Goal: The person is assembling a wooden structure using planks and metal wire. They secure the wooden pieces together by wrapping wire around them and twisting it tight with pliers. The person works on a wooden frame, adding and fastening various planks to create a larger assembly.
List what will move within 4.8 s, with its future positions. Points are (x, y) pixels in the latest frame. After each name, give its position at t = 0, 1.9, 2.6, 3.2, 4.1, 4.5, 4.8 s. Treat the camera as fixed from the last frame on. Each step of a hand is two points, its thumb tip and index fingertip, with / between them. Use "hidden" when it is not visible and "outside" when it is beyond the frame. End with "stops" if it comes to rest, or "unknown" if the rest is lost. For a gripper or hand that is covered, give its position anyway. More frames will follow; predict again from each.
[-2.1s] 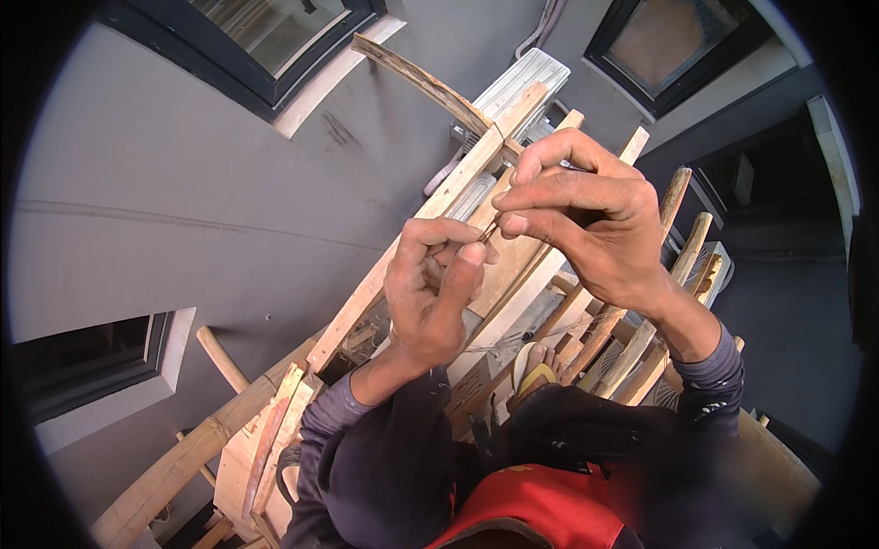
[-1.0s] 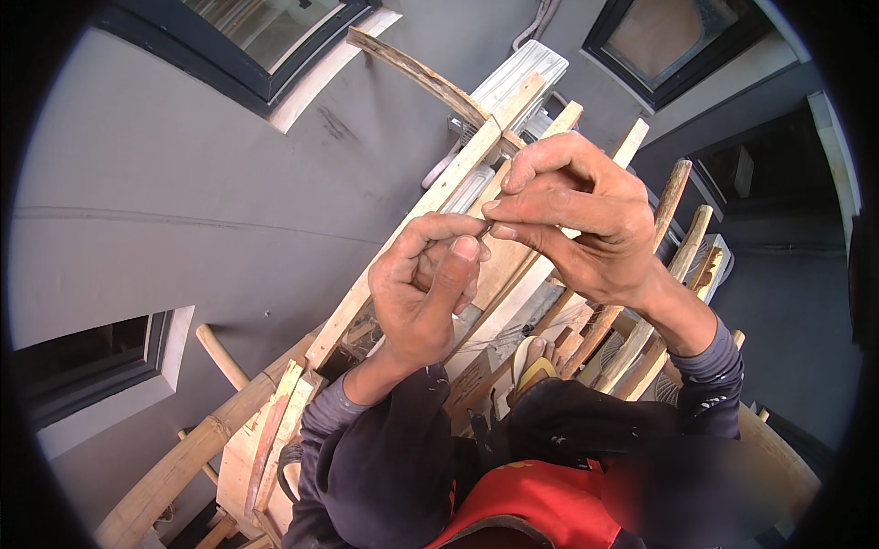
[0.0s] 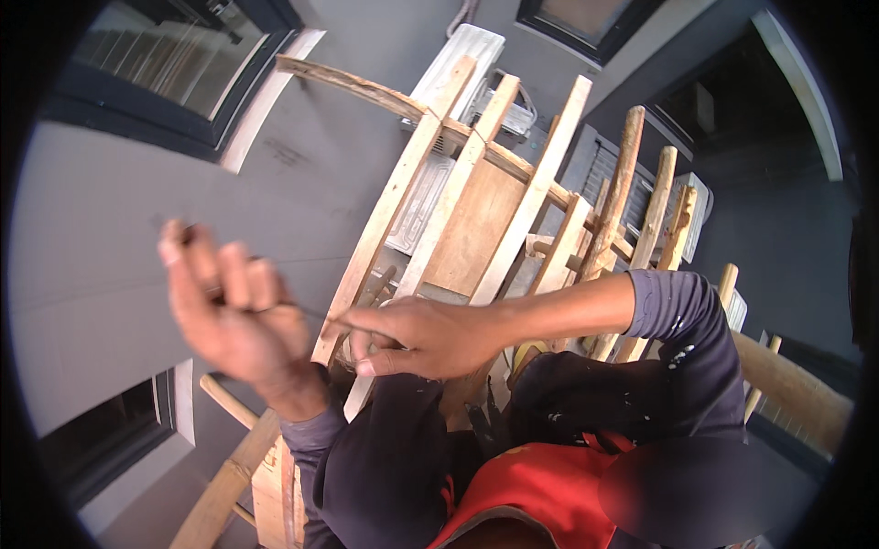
twisted bunch of thin metal wire strands: (319, 317) (457, 220) (385, 260) (415, 266) (407, 308) (413, 265) (393, 331)
left hand: (168, 254)/(182, 229) (330, 248)/(332, 247) (286, 229)/(292, 223) (299, 260)/(299, 250) (301, 258)/(307, 249) (316, 254)/(315, 247) (311, 253)/(315, 248)
right hand: (365, 343)/(337, 319) (592, 149)/(595, 147) (567, 270)/(563, 271) (560, 258)/(566, 258) (539, 351)/(537, 348) (576, 225)/(572, 224) (533, 343)/(540, 340)

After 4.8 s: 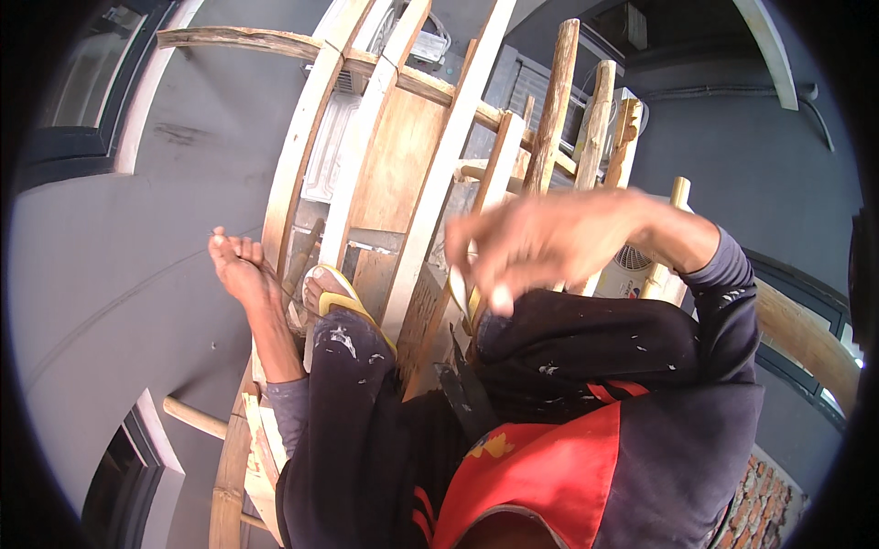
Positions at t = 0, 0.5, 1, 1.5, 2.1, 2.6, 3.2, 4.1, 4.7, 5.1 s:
twisted bunch of thin metal wire strands: (323, 313) (329, 265) (343, 217) (363, 235) (366, 189) (353, 229) (342, 246) (351, 239) (356, 215) (354, 191)
left hand: (217, 239)/(220, 232) (188, 231)/(195, 221) (219, 223)/(227, 214) (243, 224)/(250, 215) (220, 228)/(222, 217) (199, 233)/(206, 222) (199, 249)/(212, 238) (203, 220)/(218, 207) (217, 213)/(230, 193) (226, 213)/(239, 198)
right hand: (499, 303)/(506, 296) (500, 308)/(498, 303) (522, 180)/(527, 179) (486, 112)/(485, 111) (489, 88)/(475, 85) (456, 194)/(447, 185) (436, 165)/(427, 165) (510, 225)/(492, 221) (514, 170)/(508, 173) (509, 47)/(500, 43)

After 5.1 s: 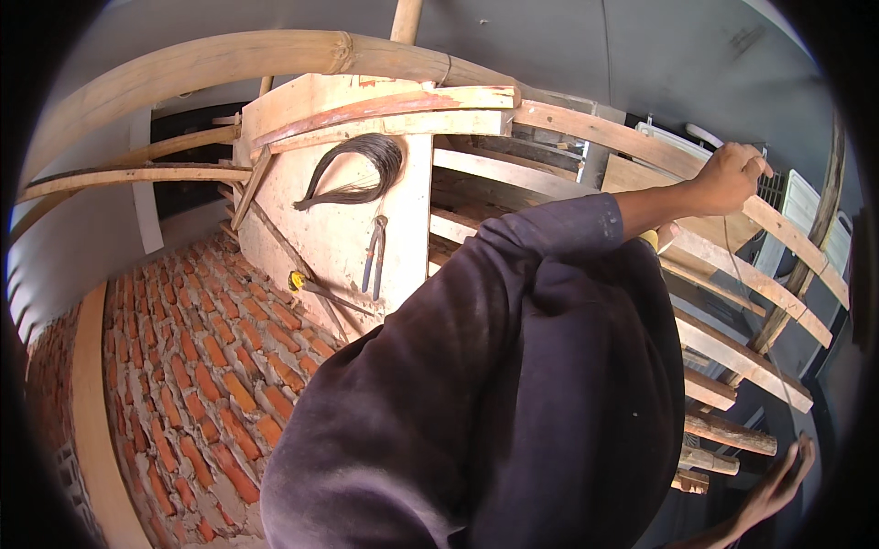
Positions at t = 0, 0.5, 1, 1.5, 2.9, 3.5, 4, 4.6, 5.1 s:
twisted bunch of thin metal wire strands: (749, 305) (754, 309) (744, 288) (708, 314) (715, 311) (758, 327) (717, 342) (744, 372) (735, 316)
left hand: (763, 166)/(766, 178) (763, 178)/(765, 194) (724, 126)/(728, 138) (726, 132)/(732, 142) (753, 152)/(759, 161) (752, 160)/(758, 167) (747, 171)/(748, 170) (766, 329)/(758, 330) (759, 131)/(768, 131)
right hand: (791, 447)/(793, 435) (783, 441)/(787, 429) (769, 435)/(770, 432) (685, 448)/(688, 448) (663, 446)/(664, 439) (749, 453)/(752, 437) (693, 439)/(689, 429) (717, 418)/(720, 404) (707, 425)/(711, 413)

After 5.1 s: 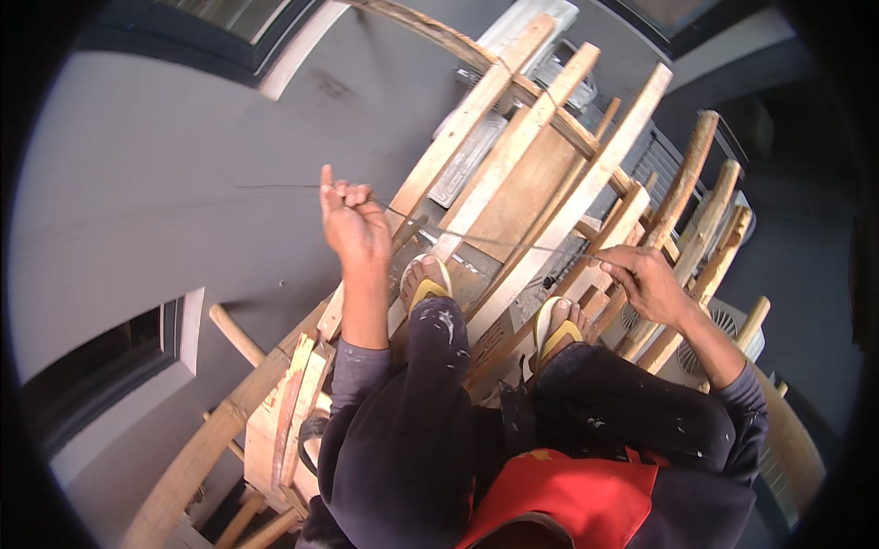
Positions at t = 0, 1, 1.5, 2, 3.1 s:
twisted bunch of thin metal wire strands: (474, 239) (463, 234) (466, 222) (425, 220) (452, 241)
left hand: (328, 188)/(336, 165) (300, 210)/(310, 198) (340, 136)/(351, 129) (350, 139)/(365, 136) (370, 144)/(380, 140)
right hand: (607, 265)/(598, 255) (633, 254)/(624, 249) (604, 289)/(614, 280) (594, 338)/(594, 332) (571, 375)/(575, 371)

